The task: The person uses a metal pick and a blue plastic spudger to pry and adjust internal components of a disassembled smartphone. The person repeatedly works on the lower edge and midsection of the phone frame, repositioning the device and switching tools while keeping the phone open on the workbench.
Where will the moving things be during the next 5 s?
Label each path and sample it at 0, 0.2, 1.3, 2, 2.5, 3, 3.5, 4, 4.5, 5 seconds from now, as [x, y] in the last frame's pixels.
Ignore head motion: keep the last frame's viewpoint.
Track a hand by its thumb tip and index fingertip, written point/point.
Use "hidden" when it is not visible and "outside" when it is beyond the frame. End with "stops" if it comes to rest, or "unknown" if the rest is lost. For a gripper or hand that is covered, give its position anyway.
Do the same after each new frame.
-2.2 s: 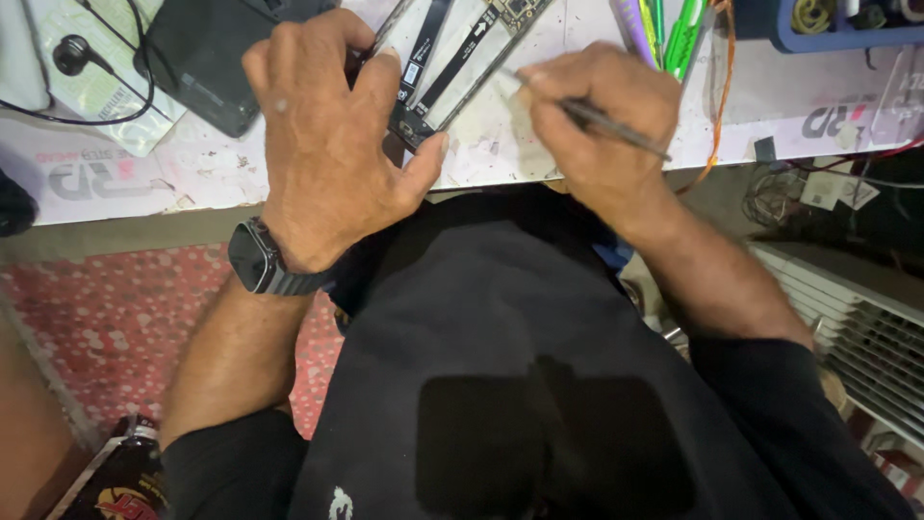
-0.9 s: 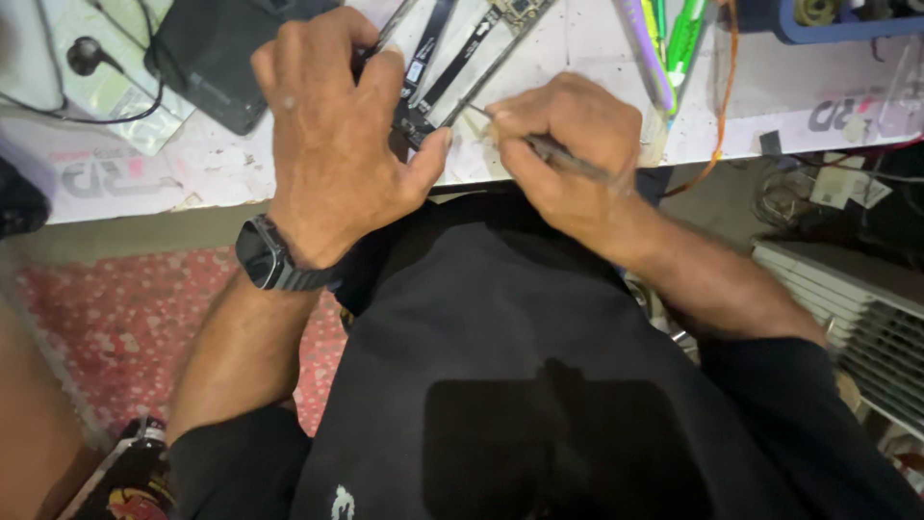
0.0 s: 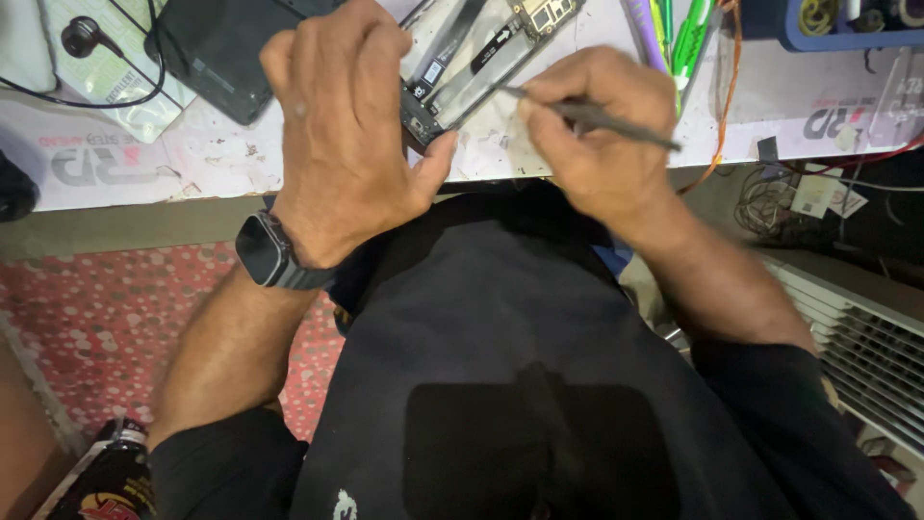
metal tweezers: [592, 116] [597, 119] [594, 124] [581, 138] [569, 160] [540, 170] [591, 151] [567, 158] [550, 164] [629, 120]
left hand: [438, 138]/[396, 41] [435, 142]/[403, 61] [441, 139]/[386, 51] [434, 135]/[387, 57] [430, 137]/[388, 71] [428, 133]/[385, 69] [427, 135]/[388, 50] [429, 144]/[391, 81] [427, 153]/[387, 67] [458, 143]/[373, 53]
right hand: [531, 100]/[541, 96] [528, 107]/[542, 108] [542, 99]/[553, 96] [534, 117]/[537, 108] [515, 136]/[524, 138] [505, 150]/[517, 147] [528, 134]/[539, 122] [522, 156]/[517, 142] [502, 152]/[509, 139] [570, 115]/[583, 96]

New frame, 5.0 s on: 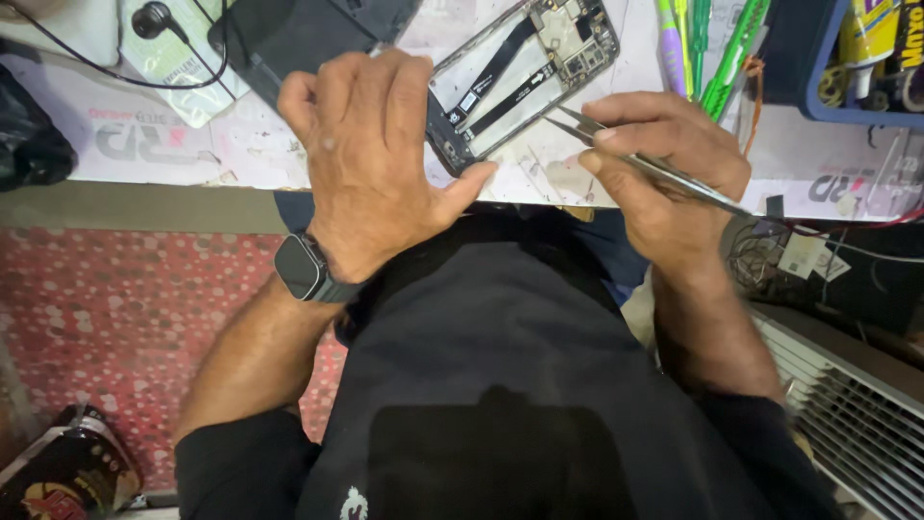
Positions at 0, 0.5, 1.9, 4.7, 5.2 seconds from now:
disassembled smartphone frame: [517, 75] [514, 82] [503, 74] [470, 47] [504, 38]
metal tweezers: [650, 163] [632, 155] [631, 159] hidden hidden
left hand: [483, 165]/[418, 71] [476, 169]/[428, 68] [451, 136]/outside [450, 138]/[418, 52] [449, 129]/[424, 54]

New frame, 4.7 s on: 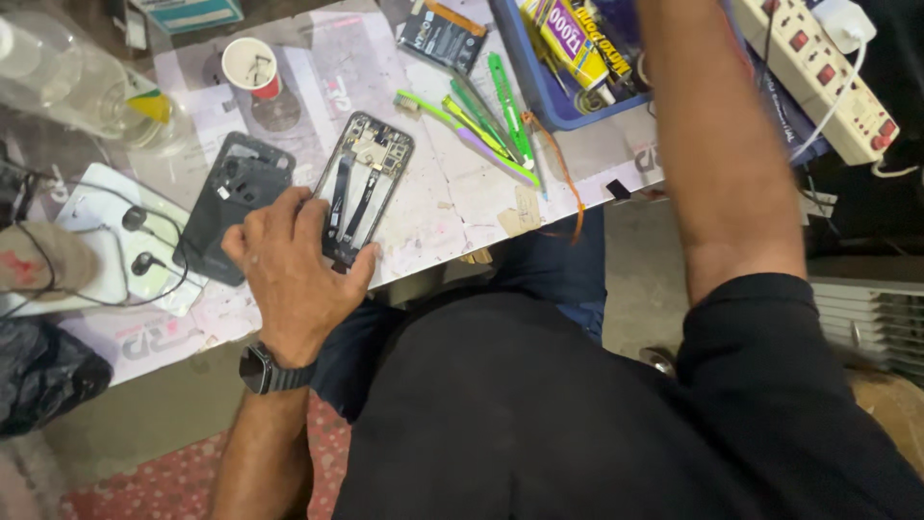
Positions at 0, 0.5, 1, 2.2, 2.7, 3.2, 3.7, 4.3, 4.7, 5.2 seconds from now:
disassembled smartphone frame: [360, 188] [373, 173] [369, 174] [380, 179] [381, 184] [385, 178] [381, 181] [378, 179] [381, 184] [374, 180]
blue plastic brush: hidden [463, 163] [463, 179] [467, 173] [422, 187] [431, 237] [459, 191] [449, 208] [436, 233] [448, 206]
left hand: [375, 250]/[325, 207] [366, 245]/[325, 206] [326, 241]/[325, 203] [337, 241]/[333, 201] [343, 234]/[332, 202] [342, 240]/[336, 200] [340, 240]/[334, 203] [330, 236]/[328, 200] stops

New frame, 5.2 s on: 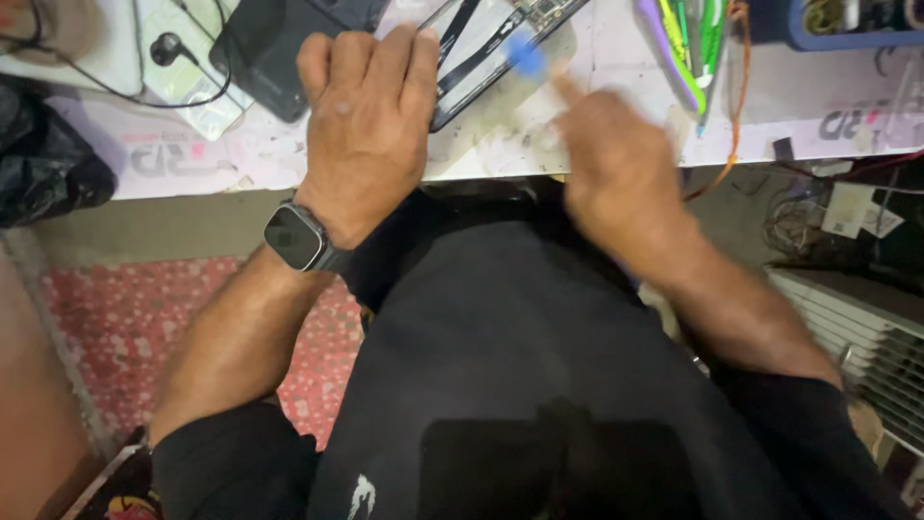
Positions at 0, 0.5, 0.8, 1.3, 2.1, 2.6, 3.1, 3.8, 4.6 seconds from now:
disassembled smartphone frame: [482, 32] [486, 32] [491, 48] [492, 57] stops
blue plastic brush: [566, 101] [564, 102] [588, 110] [503, 104] [489, 112] [483, 118] [541, 119] [547, 159] [539, 150]
left hand: [404, 93]/[417, 37] [408, 90]/[421, 36] [410, 94]/[427, 42] [426, 84]/[437, 48] [413, 117]/[423, 60] [416, 124]/[427, 66] [436, 115]/[429, 64] [452, 155]/[427, 79] [458, 154]/[429, 81]
right hand: [553, 127]/[543, 80] [552, 139]/[535, 97] [579, 137]/[587, 98] [490, 123]/[501, 116] [491, 128]/[503, 110] [499, 119]/[513, 109] [520, 135]/[538, 122] [552, 176]/[539, 117] [551, 167]/[530, 113]

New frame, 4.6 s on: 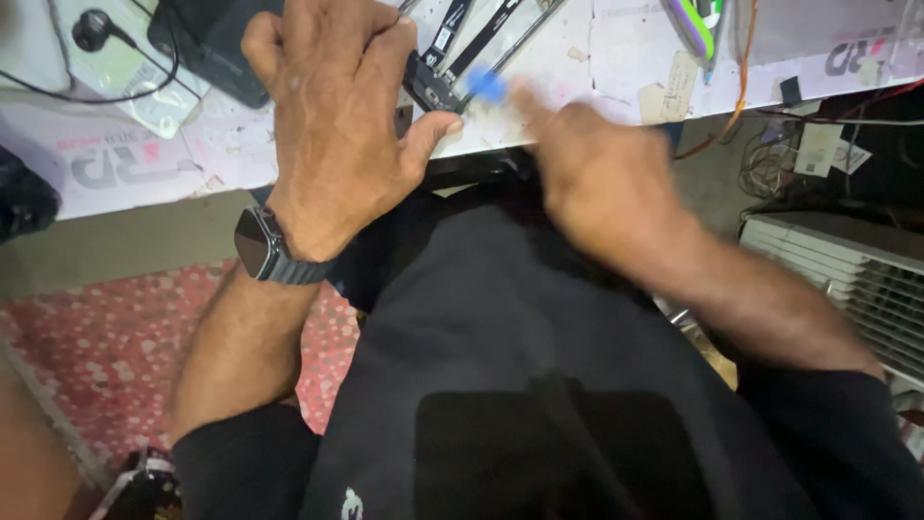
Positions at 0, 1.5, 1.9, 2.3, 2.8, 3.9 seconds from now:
disassembled smartphone frame: [478, 20] [471, 12] [464, 9] [457, 12] [458, 36] [478, 36]
blue plastic brush: [531, 116] [596, 46] [570, 62] [606, 25] [612, 46] [568, 24]
left hand: [444, 129]/[406, 47] [434, 124]/[390, 45] [425, 122]/[382, 48] [417, 124]/[375, 45] [417, 136]/outside [411, 98]/[378, 36]
right hand: [545, 132]/[518, 75] [572, 76]/[557, 20] [612, 73]/[585, 16] [613, 42]/outside [622, 55]/[607, 2] [528, 117]/outside

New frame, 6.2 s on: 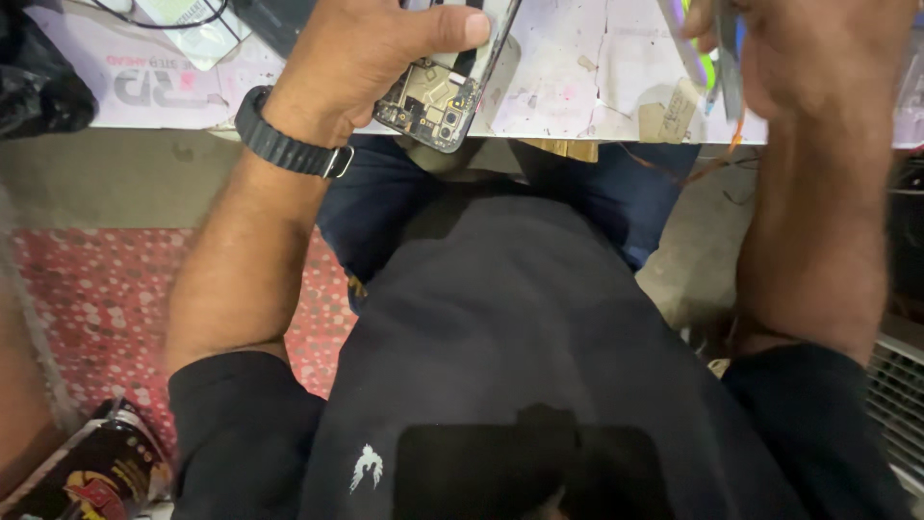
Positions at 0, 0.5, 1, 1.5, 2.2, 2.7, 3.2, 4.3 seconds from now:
disassembled smartphone frame: [456, 46] [475, 60] [487, 48] [510, 21] [537, 29] [555, 6] [533, 17] [513, 32]
metal tweezers: [728, 36] [669, 20] [645, 132] [603, 140] outside outside outside [631, 192]
left hand: [474, 23]/[459, 9] [506, 25]/[493, 24] [525, 32]/[511, 36] [528, 26]/outside [549, 61]/outside [528, 63]/outside [526, 91]/[546, 11] [515, 59]/[517, 13]
right hand: [724, 8]/outside outside/[608, 4] [620, 134]/[618, 97] [564, 133]/[579, 104] outside outside outside [582, 165]/[577, 159]

